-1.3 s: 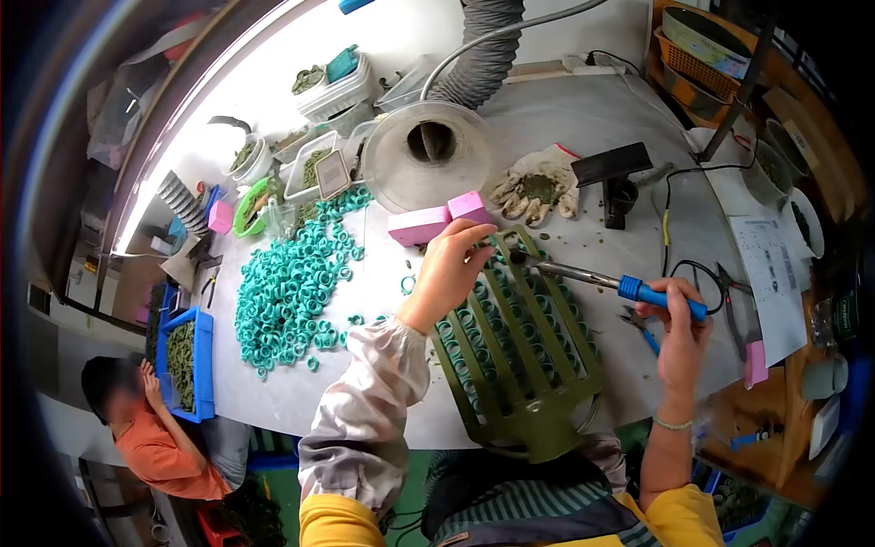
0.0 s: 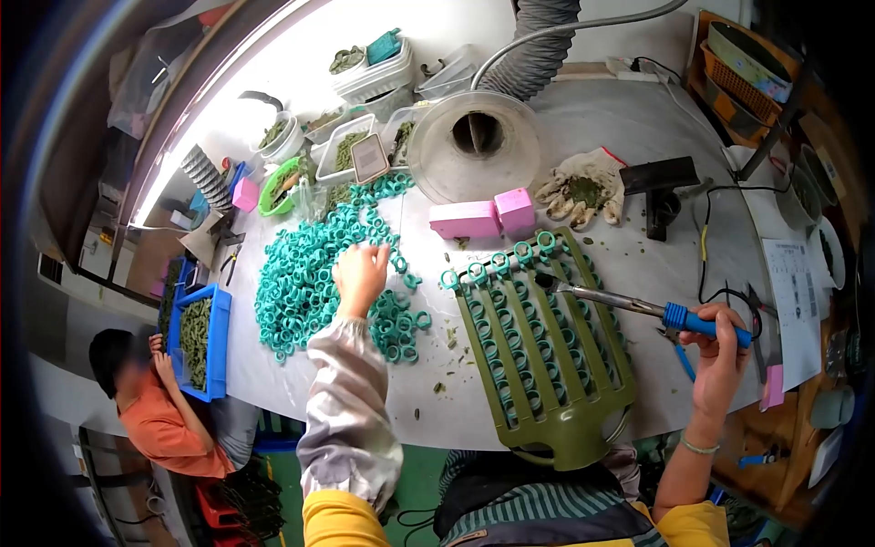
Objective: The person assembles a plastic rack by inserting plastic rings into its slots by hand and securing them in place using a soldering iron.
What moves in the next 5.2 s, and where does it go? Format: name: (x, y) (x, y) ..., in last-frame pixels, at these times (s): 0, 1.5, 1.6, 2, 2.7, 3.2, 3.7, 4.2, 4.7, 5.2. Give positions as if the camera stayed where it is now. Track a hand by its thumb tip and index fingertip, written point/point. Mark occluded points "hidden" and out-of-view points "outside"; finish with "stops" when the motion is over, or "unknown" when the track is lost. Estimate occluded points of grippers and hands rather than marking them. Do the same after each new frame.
blue-handled soldering iron: (675, 316) (697, 301) (698, 303) (683, 321) (573, 328) (588, 340) (597, 345) (598, 353) (581, 351) (598, 364)
teal plastic ring: hidden hidden hidden hidden hidden hidden hidden (442, 331) (460, 323) (457, 321)
left hand: (387, 250)/(378, 262) (573, 242)/(580, 225) (567, 233)/(570, 215) (417, 267)/(398, 282) (452, 313)/(455, 293) (380, 268)/(370, 272) (397, 305)/(402, 287) (448, 343)/(451, 321) (461, 335)/(468, 316) (390, 322)/(383, 317)
right hand: (722, 314)/(706, 315) (734, 305)/(720, 306) (736, 308)/(721, 309) (728, 320)/(711, 320) (615, 322)/(600, 320) (637, 329)/(619, 334) (649, 335)/(630, 339) (644, 347)/(627, 347) (625, 344)/(611, 346) (649, 352)/(631, 358)

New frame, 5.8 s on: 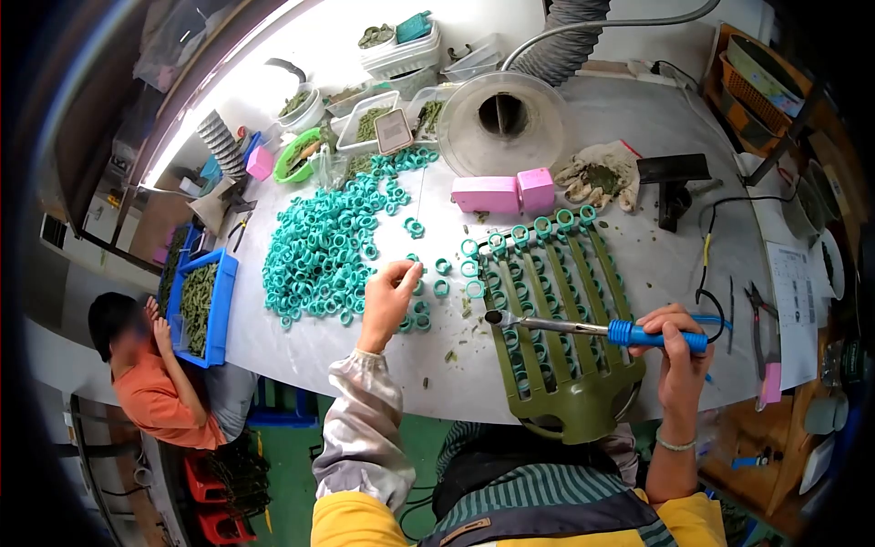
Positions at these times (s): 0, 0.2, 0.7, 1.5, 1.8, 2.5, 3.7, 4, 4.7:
blue-handled soldering iron: (619, 332) (619, 334) (617, 337) (622, 349) (624, 354) (621, 357) (641, 373) (626, 371) (644, 384)
teal plastic ring: (417, 272) (424, 289) (481, 311) stops
teal plastic ring: hidden hidden hidden hidden (413, 304) (492, 335) stops
teal plastic ring: hidden hidden hidden hidden hidden hidden (462, 356) (500, 357) (494, 356)
left hand: (423, 275)/(419, 274) (423, 298)/(422, 291) (484, 324)/(489, 303) (400, 286)/(389, 278) (412, 300)/(415, 303) (493, 348)/(500, 328) (466, 366)/(469, 346) (498, 369)/(508, 351) (423, 326)/(412, 309)

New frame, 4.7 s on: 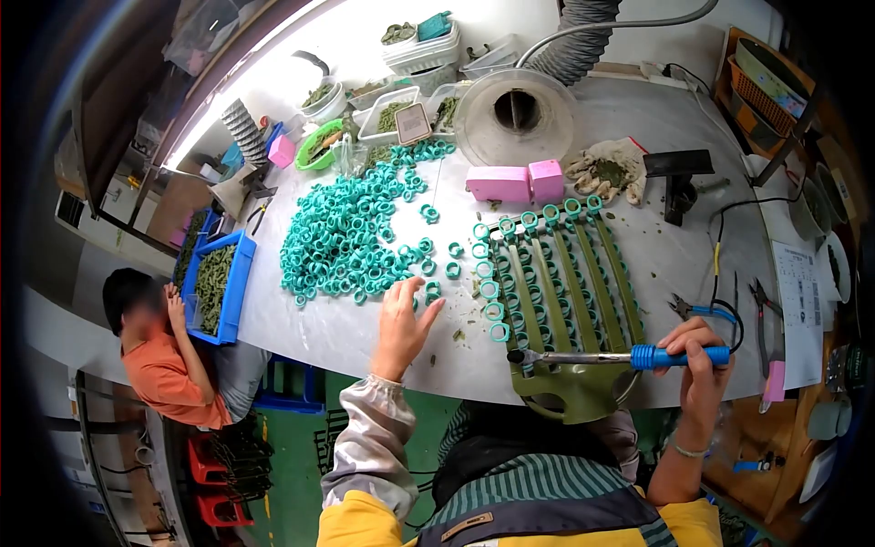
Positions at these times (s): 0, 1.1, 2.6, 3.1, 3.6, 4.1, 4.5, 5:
blue-handled soldering iron: (643, 357) (638, 365) (641, 286) (627, 276) (638, 290) (642, 297) (625, 290) (645, 305)
teal plastic ring: hidden hidden (485, 252) (507, 247) stops
teal plastic ring: hidden hidden hidden hidden (416, 252) (498, 264) (514, 266) (509, 266)
left hand: (434, 303)/(424, 286) (505, 370)/(514, 350) (491, 263)/(495, 243) (508, 255)/(515, 237) (421, 255)/(415, 244) (502, 274)/(508, 254) (511, 276)/(521, 257) (406, 232)/(387, 238)
right hand: (691, 341)/(675, 348) (685, 349)/(669, 355) (689, 282)/(671, 286) (668, 274)/(653, 275) (686, 282)/(667, 287) (688, 289)/(670, 295) (669, 288)/(655, 288) (694, 294)/(675, 300)

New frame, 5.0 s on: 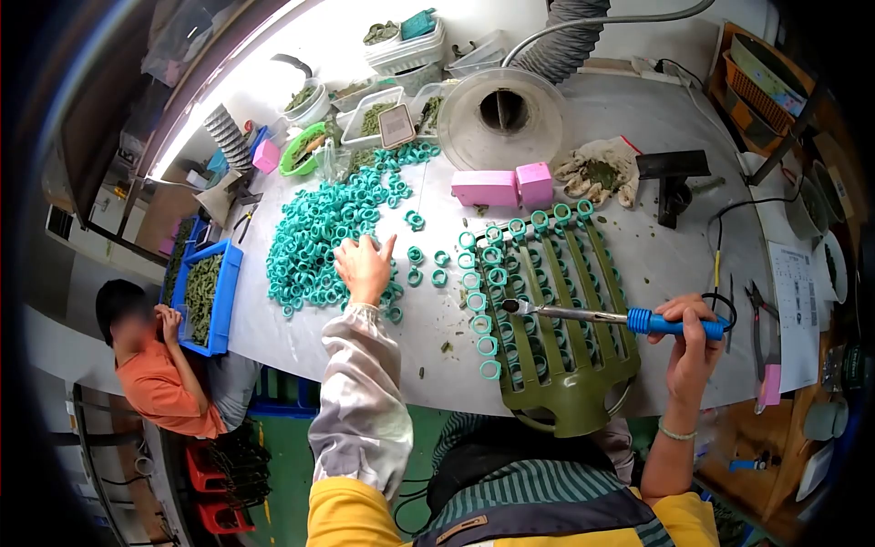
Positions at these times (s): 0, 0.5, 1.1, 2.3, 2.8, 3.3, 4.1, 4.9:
blue-handled soldering iron: (638, 321) (640, 326) (647, 335) (643, 347) (659, 358) (663, 361) (668, 370) (670, 376)
teal plastic ring: hidden hidden hidden hidden hidden (405, 320) (510, 345) (510, 345)
left hand: (390, 241)/(371, 247) (490, 311)/(500, 290) (475, 287)/(484, 274) (511, 336)/(519, 313) (451, 311)/(453, 294) (414, 334)/(414, 315) (508, 349)/(517, 330) (406, 322)/(405, 313)
right hand: (690, 310)/(670, 316) (690, 318)/(671, 324) (698, 324)/(681, 330) (691, 339)/(675, 344) (707, 347)/(693, 355) (712, 352)/(696, 358) (717, 354)/(700, 362) (722, 360)/(704, 368)

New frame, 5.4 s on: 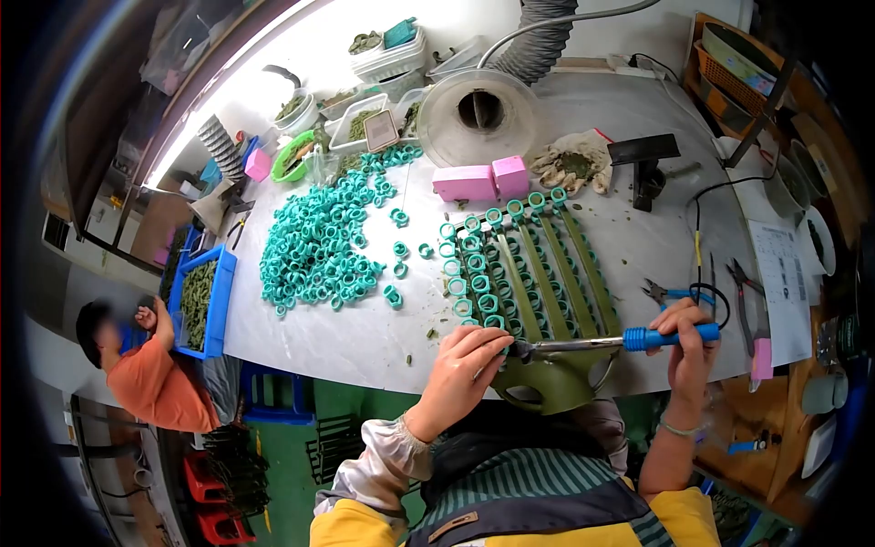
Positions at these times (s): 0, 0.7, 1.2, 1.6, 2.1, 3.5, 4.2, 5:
blue-handled soldering iron: (634, 339) (672, 329) (668, 316) (641, 279) (605, 258) (610, 270) (636, 288) (636, 296)
teal plastic ring: hidden hidden (389, 291) (436, 256) (495, 236) stops
teal plastic ring: hidden hidden hidden hidden hidden hidden (422, 248) (492, 277)
left hand: (500, 359)/(510, 340) (519, 419)/(517, 402) (385, 296)/(381, 286) (445, 263)/(449, 250) (496, 244)/(501, 226) (497, 264)/(506, 244) (433, 248)/(422, 240) (486, 288)/(495, 266)
right hand: (683, 319)/(667, 331) (719, 316)/(705, 325) (720, 307)/(704, 315) (691, 274)/(674, 279) (647, 257)/(632, 258) (655, 266)/(639, 272) (686, 277)/(668, 285) (685, 287)/(667, 294)

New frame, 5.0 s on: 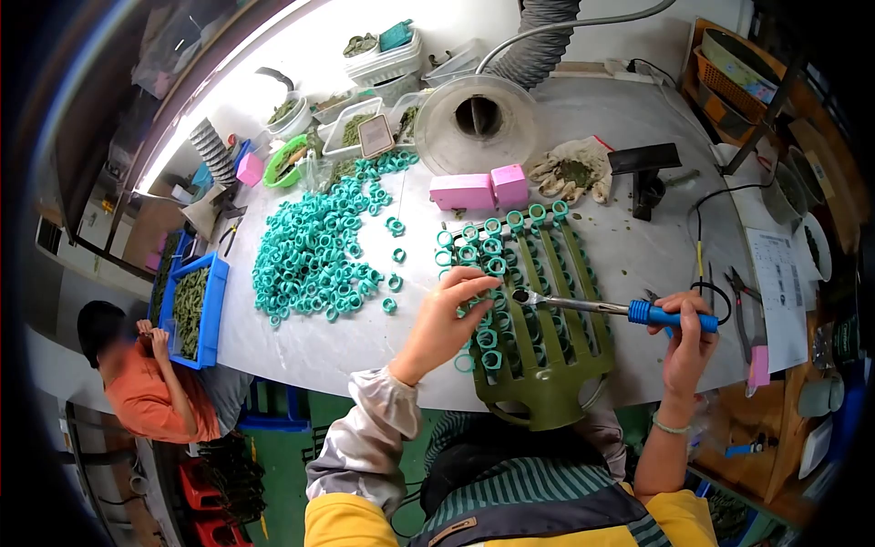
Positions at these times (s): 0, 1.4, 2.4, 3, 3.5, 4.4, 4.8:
blue-handled soldering iron: (640, 312) (651, 325) (655, 340) (663, 346) (643, 344) (665, 357) (678, 358)
teal plastic ring: hidden (422, 287) (507, 308) stops
teal plastic ring: hidden hidden (390, 307) (396, 317) (518, 335) (512, 329) (512, 329)
left hand: (488, 303)/(497, 281) (425, 295)/(427, 278) (465, 291)/(465, 282) (405, 325)/(400, 309) (516, 344)/(527, 324) (372, 292)/(376, 280) (380, 302)/(379, 293)
right hand: (688, 303)/(671, 309) (700, 313)/(683, 322) (704, 326)/(689, 334) (711, 335)/(696, 343) (692, 331)/(675, 340) (713, 340)/(699, 351) (728, 345)/(713, 356)

